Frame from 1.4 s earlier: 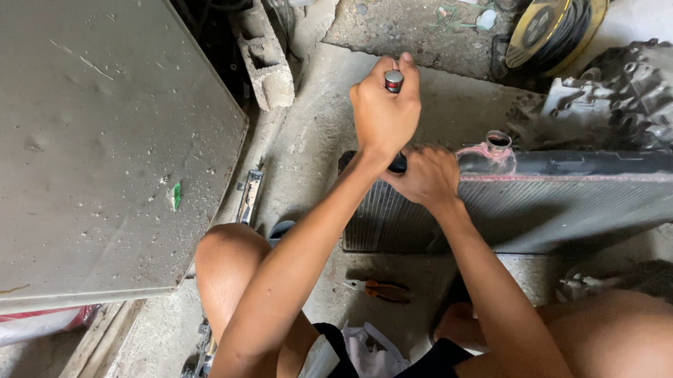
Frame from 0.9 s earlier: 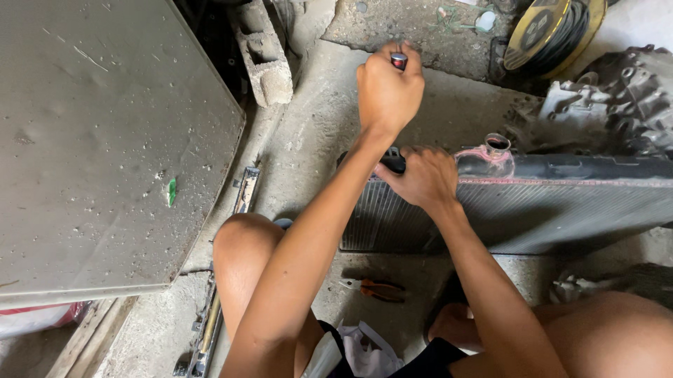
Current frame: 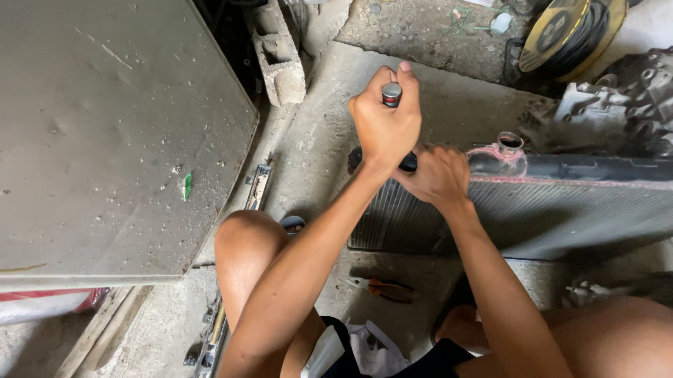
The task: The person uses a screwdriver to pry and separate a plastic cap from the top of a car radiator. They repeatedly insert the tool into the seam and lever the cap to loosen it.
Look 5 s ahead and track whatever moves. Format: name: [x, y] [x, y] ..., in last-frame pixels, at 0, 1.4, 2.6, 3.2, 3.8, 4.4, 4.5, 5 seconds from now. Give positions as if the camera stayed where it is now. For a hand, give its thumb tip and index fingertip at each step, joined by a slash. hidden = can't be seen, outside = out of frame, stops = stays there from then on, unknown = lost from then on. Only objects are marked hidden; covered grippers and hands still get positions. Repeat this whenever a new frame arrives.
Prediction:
screwdriver with red and black handle: [391, 98] [403, 72] [400, 79] [406, 71] [402, 57] [399, 53] [397, 55] [394, 57]
left hand: [406, 63]/[401, 98] [417, 46]/[414, 74] [413, 52]/[408, 84] [419, 47]/[414, 76] [414, 42]/[414, 64] [410, 44]/[407, 58] stops

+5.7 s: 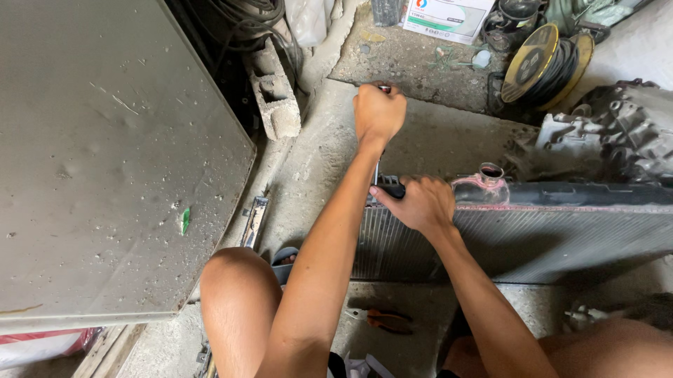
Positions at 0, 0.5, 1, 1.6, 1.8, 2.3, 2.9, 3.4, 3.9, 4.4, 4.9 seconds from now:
screwdriver with red and black handle: [385, 90] [385, 89] [384, 88] [384, 87] [383, 88] [366, 65] [370, 135] [372, 129] [367, 119] [370, 116] [370, 113]
left hand: [393, 88]/[392, 94] [393, 88]/[391, 93] [393, 88]/[391, 96] [394, 87]/[390, 96] [389, 93]/[381, 101] [382, 57]/[373, 79] [386, 108]/[379, 130] [385, 106]/[379, 131] [378, 96]/[372, 125] [380, 94]/[376, 121] [380, 91]/[377, 117]
right hand: [373, 194]/[403, 194] [373, 193]/[403, 193] [374, 192]/[402, 191] [375, 193]/[404, 193] [374, 195]/[404, 195] [377, 192]/[405, 191] [378, 196]/[405, 185] [365, 206]/[396, 183] stops

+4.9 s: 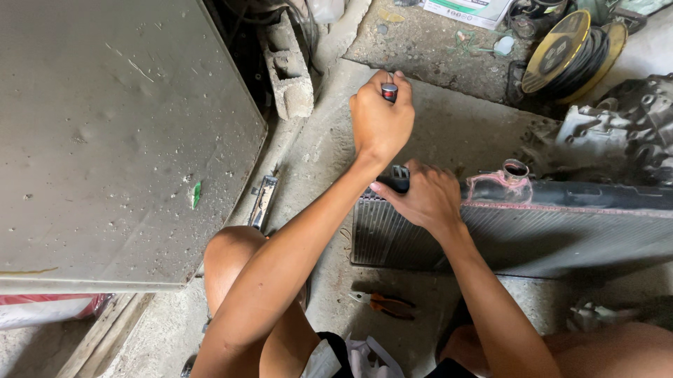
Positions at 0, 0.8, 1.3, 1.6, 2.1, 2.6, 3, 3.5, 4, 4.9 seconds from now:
screwdriver with red and black handle: [389, 94] [397, 87] [364, 135] [371, 53] [393, 101] [411, 121] [416, 136] [408, 104] [402, 83] [409, 100]
left hand: [402, 71]/[396, 99] [408, 70]/[404, 88] [374, 67]/[374, 73] [385, 38]/[380, 60] [413, 71]/[400, 106] [426, 90]/[418, 116] [432, 104]/[422, 129] [423, 80]/[414, 109] [415, 65]/[411, 90] [424, 75]/[417, 104]
right hand: [372, 189]/[410, 179] [374, 186]/[415, 175] [376, 192]/[416, 179] [393, 191]/[412, 190] [403, 186]/[417, 170] [400, 192]/[416, 179] [402, 192]/[417, 184] [393, 188]/[419, 174] [389, 180]/[411, 165] [392, 192]/[411, 171]

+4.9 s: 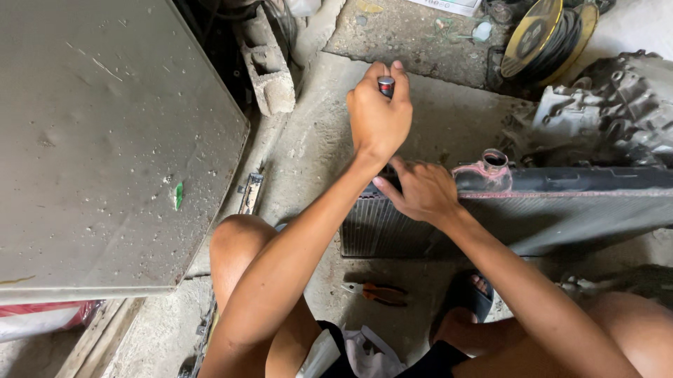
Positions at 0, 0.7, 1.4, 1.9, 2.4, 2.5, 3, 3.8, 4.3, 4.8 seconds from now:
screwdriver with red and black handle: [386, 88] [378, 93] [376, 90] [375, 80] [373, 79] [373, 78] [378, 76] [381, 70] [383, 66] [388, 78]
left hand: [399, 62]/[394, 92] [389, 64]/[386, 95] [387, 64]/[384, 94] [385, 58]/[384, 84] [383, 58]/[384, 83] [383, 58]/[384, 82] [387, 57]/[387, 77] [389, 55]/[390, 70] [392, 54]/[392, 68] [397, 60]/[397, 79]

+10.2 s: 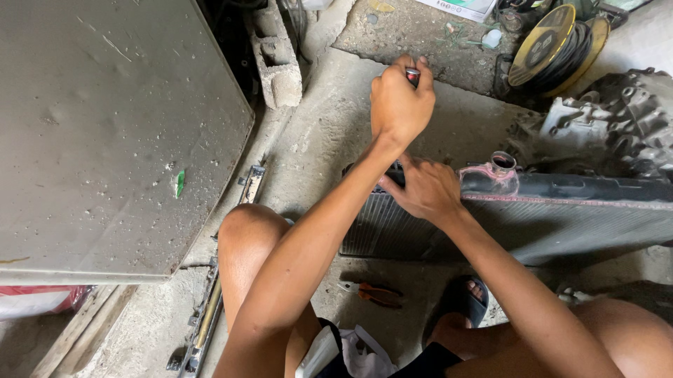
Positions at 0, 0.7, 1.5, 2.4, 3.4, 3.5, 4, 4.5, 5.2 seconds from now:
left hand: [424, 60]/[422, 79] [417, 58]/[413, 72] [418, 58]/[414, 72] [417, 57]/[411, 75] [421, 57]/[416, 76] [420, 58]/[417, 74] [418, 59]/[416, 75] [418, 56]/[416, 71] [434, 70]/[423, 91]
right hand: [379, 179]/[402, 153] [377, 180]/[406, 163] [378, 179]/[407, 167] [378, 180]/[407, 167] [377, 179]/[406, 170] [377, 179]/[406, 169] [376, 179]/[405, 166] [376, 178]/[405, 168] [401, 169]/[411, 167]

